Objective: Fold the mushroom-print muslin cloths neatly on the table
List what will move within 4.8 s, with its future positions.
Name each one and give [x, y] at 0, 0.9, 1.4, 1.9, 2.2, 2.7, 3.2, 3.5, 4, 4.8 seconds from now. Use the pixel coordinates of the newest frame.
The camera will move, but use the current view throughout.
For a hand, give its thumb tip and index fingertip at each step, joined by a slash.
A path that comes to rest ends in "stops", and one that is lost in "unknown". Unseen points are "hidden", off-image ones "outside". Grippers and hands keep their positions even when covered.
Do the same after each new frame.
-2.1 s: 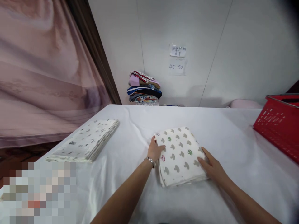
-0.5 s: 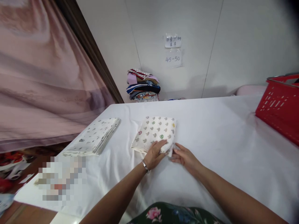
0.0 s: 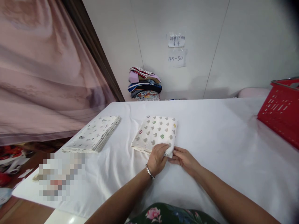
folded white mushroom-print muslin cloth: [156, 134] [155, 134] [154, 134] [155, 140] [154, 140] [157, 142] [159, 142] [158, 143] [167, 141] [167, 142]
left hand: [166, 155]/[170, 147] [165, 155]/[167, 143] [163, 153]/[168, 144] [153, 167]/[162, 156] [155, 168]/[163, 156] [157, 169]/[164, 156] [160, 173]/[165, 158] [146, 157]/[145, 144] [145, 150]/[143, 145] [151, 152]/[148, 147]
right hand: [172, 150]/[168, 147] [172, 154]/[170, 142] [178, 147]/[175, 143] [181, 134]/[180, 126] [180, 131]/[176, 125] [182, 130]/[178, 127] [183, 133]/[178, 127] [181, 132]/[178, 125] [179, 123]/[179, 118] [154, 129]/[155, 124]

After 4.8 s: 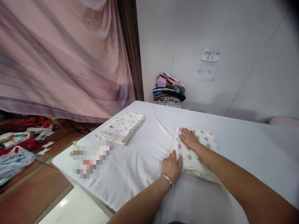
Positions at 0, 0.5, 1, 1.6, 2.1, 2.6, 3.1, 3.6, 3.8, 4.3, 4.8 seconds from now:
left hand: [180, 158]/[175, 152] [176, 157]/[176, 153] [178, 157]/[177, 156] [174, 149]/[174, 148] [178, 145]/[175, 147] [177, 139]/[175, 143] [199, 158]/[195, 147] [197, 158]/[194, 146] [197, 159]/[194, 147] [199, 161]/[195, 148] [193, 140]/[187, 132]
right hand: [181, 135]/[181, 130] [178, 133]/[177, 130] [177, 131]/[177, 128] [197, 181]/[190, 166] [219, 157]/[220, 151] [217, 152]/[218, 146] [219, 154]/[220, 149] [216, 146]/[219, 140] [216, 148]/[218, 140] [199, 146]/[201, 138] [197, 136]/[201, 130]

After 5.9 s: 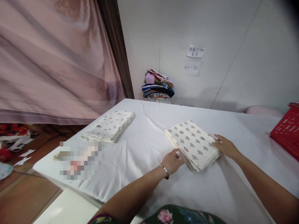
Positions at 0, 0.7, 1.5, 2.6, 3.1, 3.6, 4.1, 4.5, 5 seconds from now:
left hand: [183, 158]/[179, 149] [167, 134]/[166, 128] [168, 133]/[169, 131] [166, 133]/[165, 132] [166, 133]/[166, 132] [166, 132]/[166, 133] [165, 132]/[166, 133] [165, 132]/[166, 132] [165, 132]/[165, 130]
right hand: [214, 141]/[213, 134] [188, 166]/[183, 151] [189, 166]/[182, 154] [187, 165]/[183, 152] [171, 131]/[170, 127] [172, 131]/[170, 127] [174, 138]/[171, 133] [184, 150]/[178, 143] [190, 171]/[186, 154]

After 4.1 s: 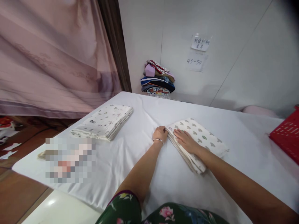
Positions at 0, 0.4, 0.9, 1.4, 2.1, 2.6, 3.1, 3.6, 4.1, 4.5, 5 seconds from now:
folded white mushroom-print muslin cloth: [196, 142] [196, 142] [194, 141] [184, 136] [188, 135] stops
left hand: [166, 130]/[166, 131] [166, 130]/[166, 130] [165, 130]/[165, 127] [160, 121]/[161, 120] [194, 155]/[193, 153] [193, 152]/[191, 153] [193, 153]/[192, 156] [194, 153]/[192, 153] [194, 151]/[192, 153] [194, 152]/[192, 152] [189, 153]/[192, 154]
right hand: [176, 137]/[172, 131] [187, 151]/[180, 143] [193, 173]/[189, 155] [180, 164]/[176, 150] [217, 151]/[210, 147] [214, 150]/[207, 147] [216, 150]/[210, 148] [214, 151]/[208, 149] [214, 149]/[209, 147] [215, 149]/[209, 148] [213, 149]/[207, 149]

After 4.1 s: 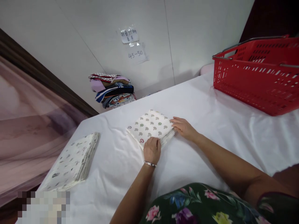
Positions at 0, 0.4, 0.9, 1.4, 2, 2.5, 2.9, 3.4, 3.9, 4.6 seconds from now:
left hand: [159, 140]/[160, 142] [160, 141]/[160, 141] [158, 144]/[162, 143] [162, 141]/[163, 142] [161, 141]/[163, 140] [163, 143]/[165, 142] [163, 142]/[165, 140] [161, 144]/[160, 137] [165, 149]/[161, 137] [168, 149]/[161, 137]
right hand: [175, 128]/[171, 128] [175, 127]/[171, 129] [174, 128]/[171, 130] [174, 128]/[171, 130] [172, 132]/[168, 130] [174, 129]/[172, 131] [174, 131]/[172, 133] [173, 132]/[172, 134] [152, 125]/[150, 119] [135, 137]/[133, 131]

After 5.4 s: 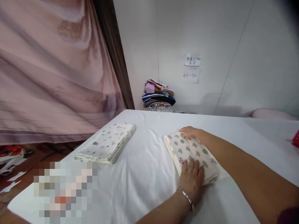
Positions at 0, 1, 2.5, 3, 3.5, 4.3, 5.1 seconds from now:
folded white mushroom-print muslin cloth: [193, 156] [201, 163] [202, 165] [201, 165] [201, 165] [202, 167] [202, 164]
left hand: [207, 184]/[203, 168] [178, 166]/[171, 159] [175, 156]/[171, 159] [176, 151]/[172, 154] [172, 153]/[171, 156] [175, 183]/[181, 173] [178, 185]/[184, 170]
right hand: [185, 136]/[181, 134] [221, 166]/[224, 169] [222, 162]/[222, 159] [224, 162]/[224, 159] [227, 164]/[228, 157] [228, 199]/[210, 184] [249, 188]/[231, 175]

